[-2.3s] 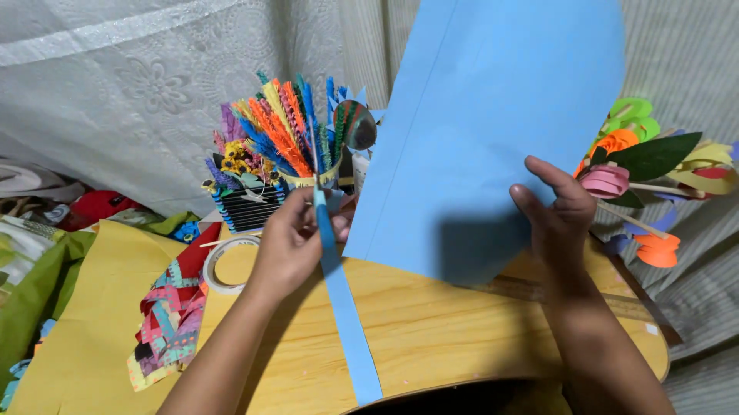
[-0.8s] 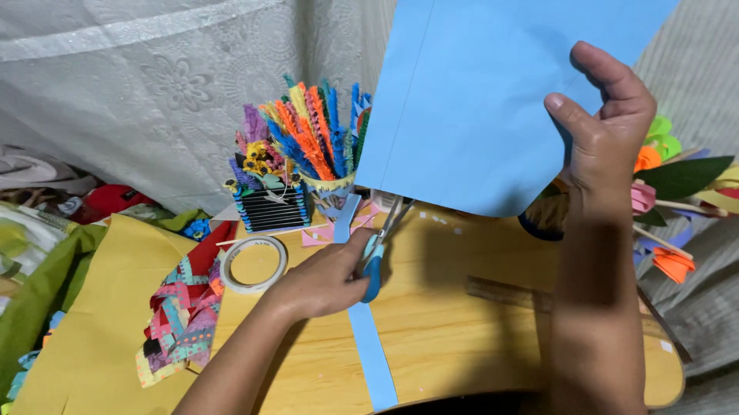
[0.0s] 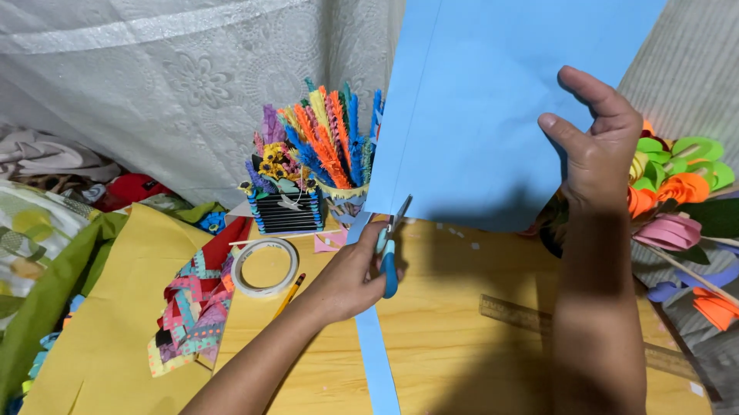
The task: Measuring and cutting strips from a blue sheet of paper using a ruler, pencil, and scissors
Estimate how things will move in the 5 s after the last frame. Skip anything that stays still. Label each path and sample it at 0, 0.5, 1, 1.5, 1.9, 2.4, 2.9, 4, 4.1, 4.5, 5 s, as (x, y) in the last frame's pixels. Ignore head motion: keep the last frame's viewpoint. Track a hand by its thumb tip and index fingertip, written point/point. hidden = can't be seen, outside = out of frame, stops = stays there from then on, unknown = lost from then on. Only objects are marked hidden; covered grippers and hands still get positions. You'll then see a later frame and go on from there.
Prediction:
large blue paper sheet: (508, 92) (510, 92) (510, 96) (511, 98) (512, 98) (503, 100) (488, 101) (488, 103) (478, 107) (475, 108) (482, 108)
left hand: (401, 271)/(397, 225) (393, 270)/(395, 233) (389, 272)/(394, 234) (396, 270)/(395, 247) (396, 268)/(395, 250) (391, 269)/(395, 251) (397, 265)/(388, 250) (397, 266)/(386, 262) (400, 265)/(386, 256) (394, 261)/(382, 269) (392, 259)/(378, 268)
right hand: (541, 118)/(569, 73) (543, 118)/(570, 74) (545, 118)/(575, 72) (547, 121)/(573, 73) (548, 119)/(574, 74) (539, 122)/(562, 77) (525, 124)/(545, 83) (524, 126)/(542, 87) (517, 129)/(533, 89) (513, 130)/(528, 90) (518, 128)/(536, 88)

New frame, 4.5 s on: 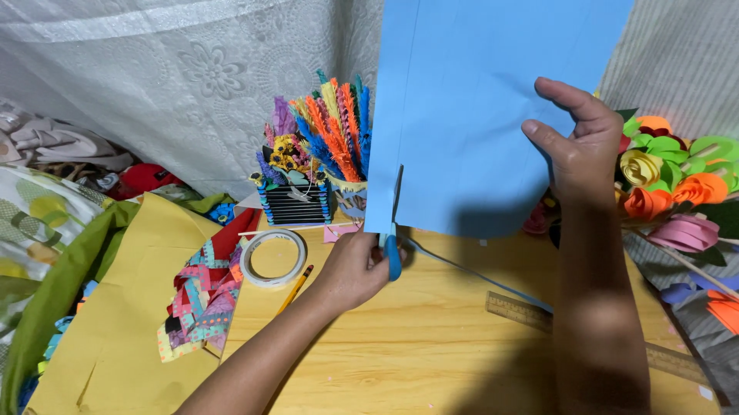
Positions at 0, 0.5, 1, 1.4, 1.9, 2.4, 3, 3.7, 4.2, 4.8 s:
large blue paper sheet: (487, 101) (494, 102) (476, 108) (482, 105) (471, 113) (488, 134) (482, 150) (494, 152) (483, 155) (483, 158)
blue-handled scissors: (393, 225) (393, 222) (389, 222) (391, 220) (387, 220) (390, 241) (387, 260) (388, 261) (385, 261) (384, 257)
left hand: (402, 254)/(389, 261) (400, 252)/(385, 260) (400, 251)/(390, 263) (397, 251)/(398, 257) (397, 252)/(380, 261) (404, 272)/(385, 274) (390, 288)/(380, 285) (394, 295)/(378, 291) (395, 296)/(378, 293) (388, 291)/(374, 287)
right hand: (526, 124)/(542, 84) (531, 122)/(550, 82) (514, 129)/(529, 89) (518, 129)/(535, 88) (509, 137)/(524, 98) (518, 168)/(540, 126) (515, 196)/(535, 161) (515, 201)/(535, 167) (508, 209)/(526, 174) (506, 210)/(518, 176)

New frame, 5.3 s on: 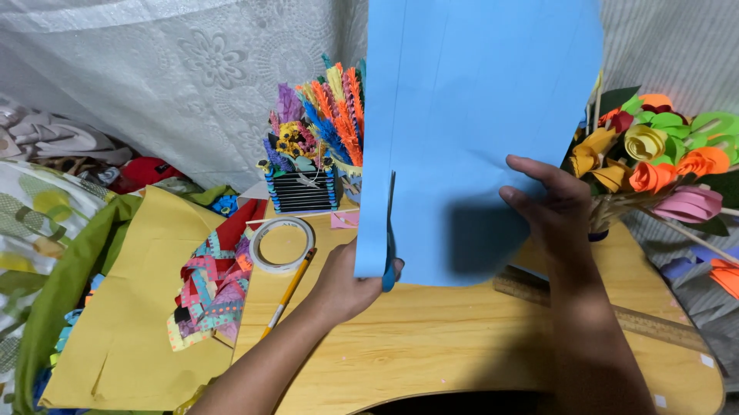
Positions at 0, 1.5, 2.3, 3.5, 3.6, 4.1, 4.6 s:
large blue paper sheet: (476, 136) (459, 144) (458, 155) (448, 164) (449, 165) (442, 171) (440, 172)
blue-handled scissors: (389, 233) (381, 228) (379, 225) (375, 222) stops
left hand: (398, 265)/(386, 263) (389, 254)/(382, 261) (390, 255)/(377, 259) (382, 250)/(376, 253) (382, 252)/(377, 252) (380, 248)/(374, 249) (374, 247)/(369, 246)
right hand: (505, 191)/(510, 159) (493, 192)/(497, 161) (490, 206)/(493, 169) (480, 206)/(484, 177) (480, 204)/(484, 175) (473, 211)/(480, 180) (473, 213)/(479, 183)

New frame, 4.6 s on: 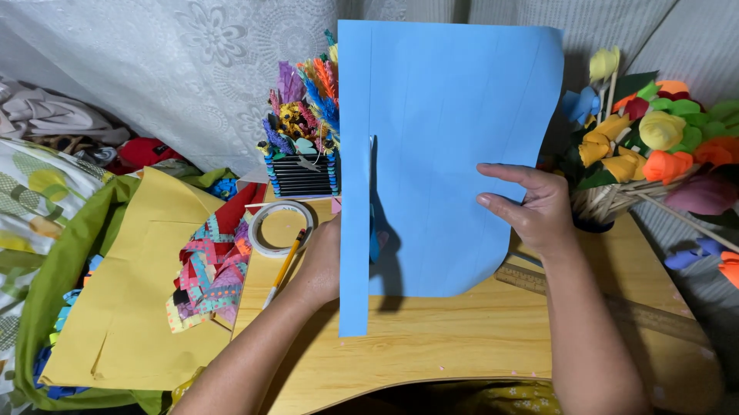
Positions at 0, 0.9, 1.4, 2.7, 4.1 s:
large blue paper sheet: (445, 157) (443, 168) (442, 165) (439, 180) (430, 192)
blue-handled scissors: (373, 203) (371, 200) (370, 198) (372, 195) (364, 191)
left hand: (375, 232)/(370, 232) (377, 236)/(370, 232) (373, 232)/(368, 229) (375, 233)/(370, 227) (364, 224)/(362, 219)

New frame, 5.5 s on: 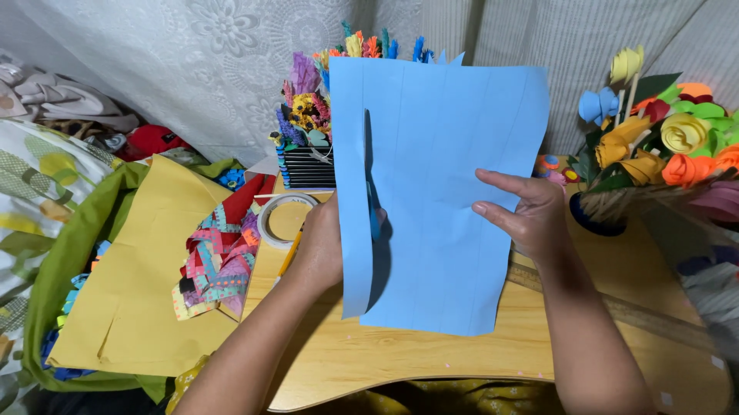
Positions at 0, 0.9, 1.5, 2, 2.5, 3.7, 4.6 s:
large blue paper sheet: (436, 193) (432, 198) (428, 205) (428, 210) (428, 213) (481, 151) (515, 124)
blue-handled scissors: (371, 179) (366, 172) (362, 169) (361, 165) (358, 162) (391, 178) (392, 194)
blue paper strip: hidden hidden hidden hidden hidden (372, 264) (444, 378)
left hand: (373, 214)/(369, 210) (372, 202)/(367, 206) (372, 193)/(366, 199) (369, 193)/(361, 193) (371, 192)/(362, 188) (360, 216)/(360, 174) (399, 223)/(387, 186)
right hand: (469, 204)/(479, 170) (466, 208)/(476, 172) (465, 209)/(471, 176) (460, 210)/(466, 177) (459, 212)/(463, 180) (509, 174)/(522, 158) (526, 170)/(563, 136)

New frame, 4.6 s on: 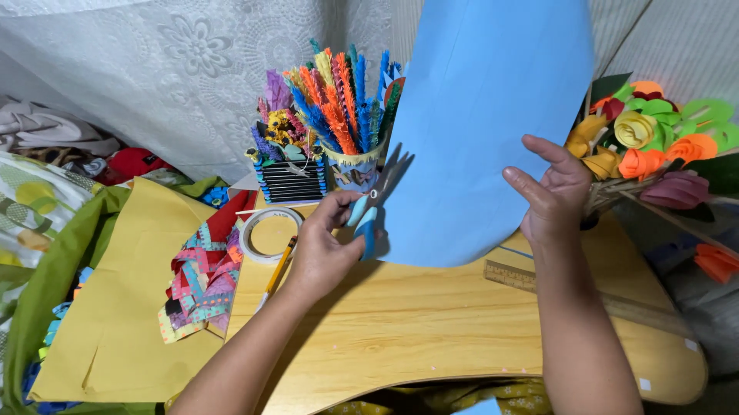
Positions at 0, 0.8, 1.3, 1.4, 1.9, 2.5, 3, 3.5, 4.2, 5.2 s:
large blue paper sheet: (485, 129) (497, 113) (568, 85) (566, 86) (538, 103) (538, 105) (537, 104) (536, 104) (536, 106) (527, 109)
blue-handled scissors: (371, 204) (359, 204) (387, 236) (389, 238) (390, 239) (389, 237) (389, 237) (389, 236) stops
left hand: (379, 232)/(365, 197) (381, 229)/(372, 203) (377, 274)/(376, 248) (378, 276)/(379, 250) (381, 273)/(386, 240) (383, 272)/(386, 239) (381, 273)/(387, 235) (383, 272)/(386, 236) (381, 268)/(389, 242) (379, 264)/(386, 241)
right hand: (498, 173)/(530, 138) (501, 170)/(554, 107) (555, 160)/(601, 106) (551, 161)/(597, 108) (534, 169)/(571, 113) (532, 168)/(571, 114) (533, 170)/(571, 115) (531, 170)/(570, 115) (530, 170)/(567, 116) (520, 172)/(552, 118)

